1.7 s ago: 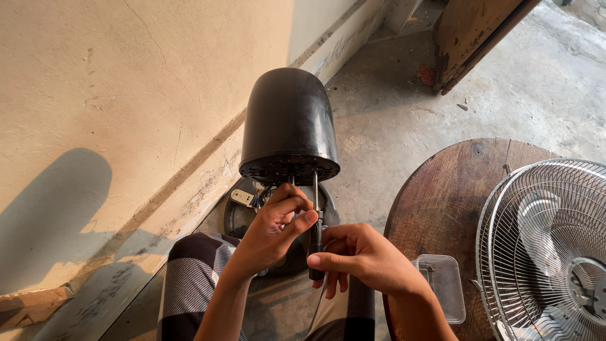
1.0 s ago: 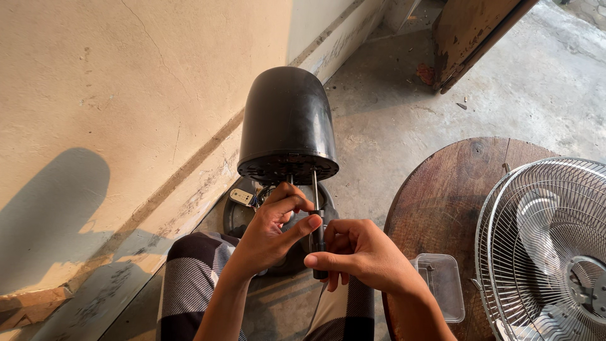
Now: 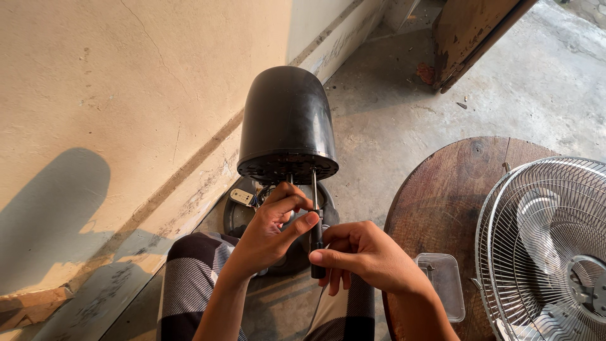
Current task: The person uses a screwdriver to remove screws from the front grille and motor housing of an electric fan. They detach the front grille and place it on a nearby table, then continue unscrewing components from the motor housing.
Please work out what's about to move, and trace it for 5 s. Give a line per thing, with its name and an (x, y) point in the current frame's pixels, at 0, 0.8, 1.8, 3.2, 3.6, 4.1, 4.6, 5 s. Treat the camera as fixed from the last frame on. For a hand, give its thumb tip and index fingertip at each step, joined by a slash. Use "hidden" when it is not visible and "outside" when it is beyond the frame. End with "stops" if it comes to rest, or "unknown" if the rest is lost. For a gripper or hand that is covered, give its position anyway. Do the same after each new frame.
right hand: (314, 252)/(315, 260) (309, 256)/(319, 260) (314, 255)/(314, 259) (313, 255)/(319, 268) (311, 257)/(322, 268) (310, 255)/(313, 264) (310, 258)/(312, 264) (305, 261)/(312, 264)

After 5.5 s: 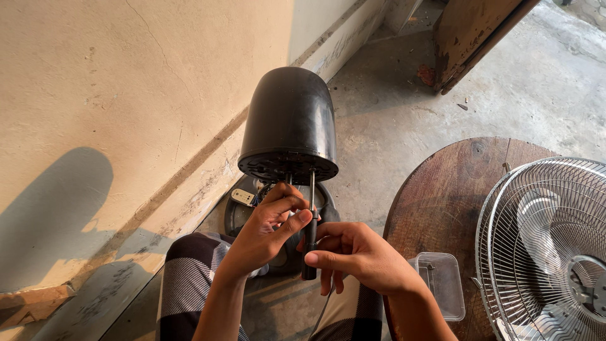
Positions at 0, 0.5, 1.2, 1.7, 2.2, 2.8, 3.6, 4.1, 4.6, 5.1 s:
black-handled screwdriver: (311, 232) (313, 232) (311, 233) (315, 227) (318, 224) (320, 230) (321, 233) (321, 227) (348, 208) (345, 207)
small metal screw: hidden hidden hidden hidden hidden hidden (313, 168) (312, 176) (311, 203) (324, 229)
left hand: (309, 214)/(311, 218) (314, 223)/(310, 218) (307, 216)/(312, 218) (303, 182)/(309, 200) (313, 173)/(312, 173) (323, 168)/(310, 173) (319, 170)/(311, 174) (317, 181)/(310, 177) (315, 212)/(309, 200) (325, 238)/(314, 225)
right hand: (308, 255)/(310, 260) (308, 255)/(315, 256) (310, 255)/(302, 255) (312, 253)/(312, 254) (309, 255)/(321, 255) (311, 252)/(317, 244) (311, 259)/(321, 246) (314, 256)/(331, 237) (333, 233)/(332, 228) (333, 230)/(330, 227)

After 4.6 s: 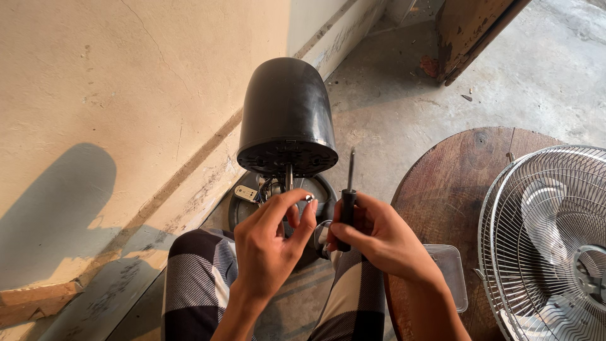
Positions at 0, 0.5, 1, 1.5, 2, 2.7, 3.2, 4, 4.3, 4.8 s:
black-handled screwdriver: (347, 202) (343, 200) (342, 204) (337, 206) (336, 211) (347, 213) (380, 215) (463, 214) (479, 213) (483, 226)
small metal screw: (309, 197) (323, 223) (322, 223) (327, 231) (332, 240) (338, 238) (364, 240) (431, 262) (438, 265) (438, 264)
left hand: (313, 206)/(307, 194) (324, 231)/(312, 219) (324, 231)/(314, 219) (324, 237)/(316, 225) (329, 246)/(331, 229) (333, 244)/(332, 229) (357, 250)/(356, 234) (428, 268)/(428, 257) (432, 272)/(433, 261) (434, 270)/(433, 260)
right hand: (332, 227)/(332, 222) (332, 223)/(328, 221) (331, 223)/(328, 224) (337, 227)/(330, 229) (340, 231)/(331, 237) (345, 234)/(338, 237) (374, 239)/(366, 229) (451, 234)/(443, 228) (479, 223)/(457, 223) (477, 239)/(466, 233)

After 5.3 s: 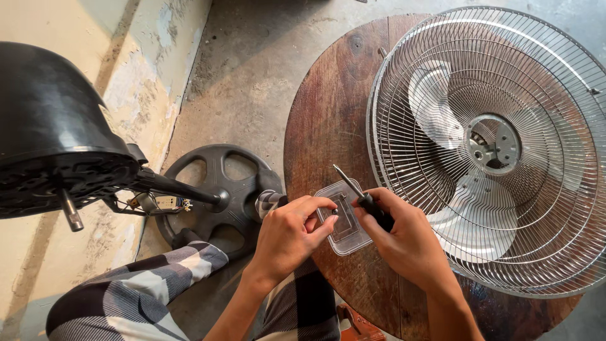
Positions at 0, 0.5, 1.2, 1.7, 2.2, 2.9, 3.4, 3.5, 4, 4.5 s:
black-handled screwdriver: (365, 200) (365, 209) (329, 225) (255, 243) (196, 256) (176, 237) (186, 229) (188, 229) (191, 229) (184, 233)
black fan motor housing: (55, 133) (55, 133) (55, 133) (55, 133) (55, 133) (105, 121) (98, 126) (98, 126) (95, 129) (90, 130)
left hand: (333, 220)/(331, 208) (331, 213)/(332, 201) (262, 225)/(261, 212) (138, 243)/(131, 237) (89, 219)/(80, 205) (135, 201)/(147, 200) (148, 203)/(156, 205) (148, 203)/(156, 204) (144, 204)/(157, 201) (140, 204)/(155, 201)
right hand: (358, 215)/(358, 210) (359, 224)/(358, 214) (321, 236)/(322, 224) (250, 259)/(252, 246) (190, 275)/(197, 253) (170, 250)/(174, 236) (181, 241)/(184, 228) (184, 241)/(186, 227) (185, 241)/(188, 228) (184, 234)/(175, 237)

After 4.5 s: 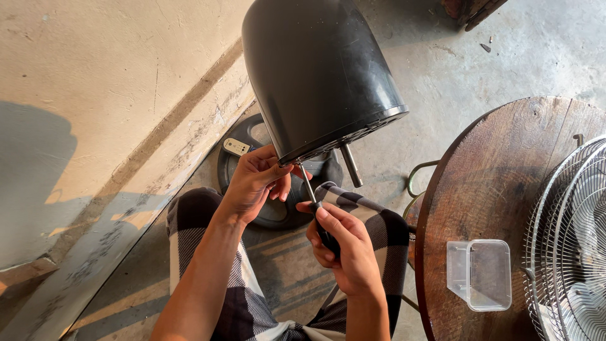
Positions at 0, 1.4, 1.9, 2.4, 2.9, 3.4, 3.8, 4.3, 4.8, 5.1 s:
black-handled screwdriver: (317, 208) (311, 209) (309, 207) (309, 207) (309, 209) (308, 213) stops
left hand: (289, 161)/(297, 163) (294, 175)/(296, 159) (300, 184)/(302, 182) (303, 184)/(305, 185) (309, 215)/(312, 203) (305, 216)/(311, 204) (306, 217)/(312, 205) (305, 225)/(311, 214) (304, 225)/(313, 214) (306, 230)/(310, 218)
right hand: (322, 211)/(301, 206) (320, 223)/(299, 211) (320, 232)/(304, 237) (315, 232)/(302, 235) (314, 234)/(301, 232) (316, 246)/(296, 241) (315, 247)/(299, 246) stops

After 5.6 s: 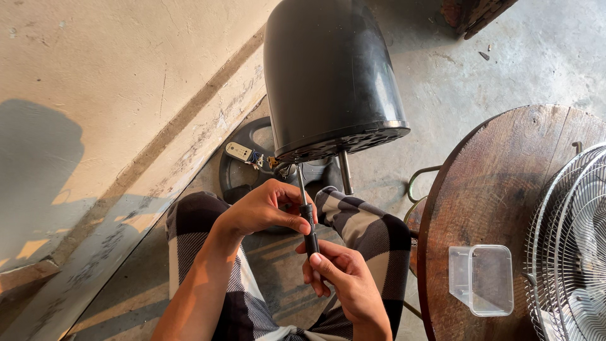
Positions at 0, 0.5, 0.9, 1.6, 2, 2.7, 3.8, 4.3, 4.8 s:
black-handled screwdriver: (308, 216) (307, 215) (309, 213) (313, 213) (320, 214) stops
left hand: (307, 230)/(312, 219) (307, 230)/(313, 220) (288, 177)/(309, 182) (287, 158)/(300, 170) (290, 159)/(306, 171) (289, 159)/(304, 169) (317, 215)/(322, 203) stops
right hand: (314, 254)/(299, 252) (323, 248)/(298, 248) (321, 246)/(303, 256) (329, 245)/(309, 254) (336, 242)/(316, 244) (335, 240)/(320, 240) (331, 241)/(319, 238) (334, 242)/(318, 237) (338, 241)/(318, 253)

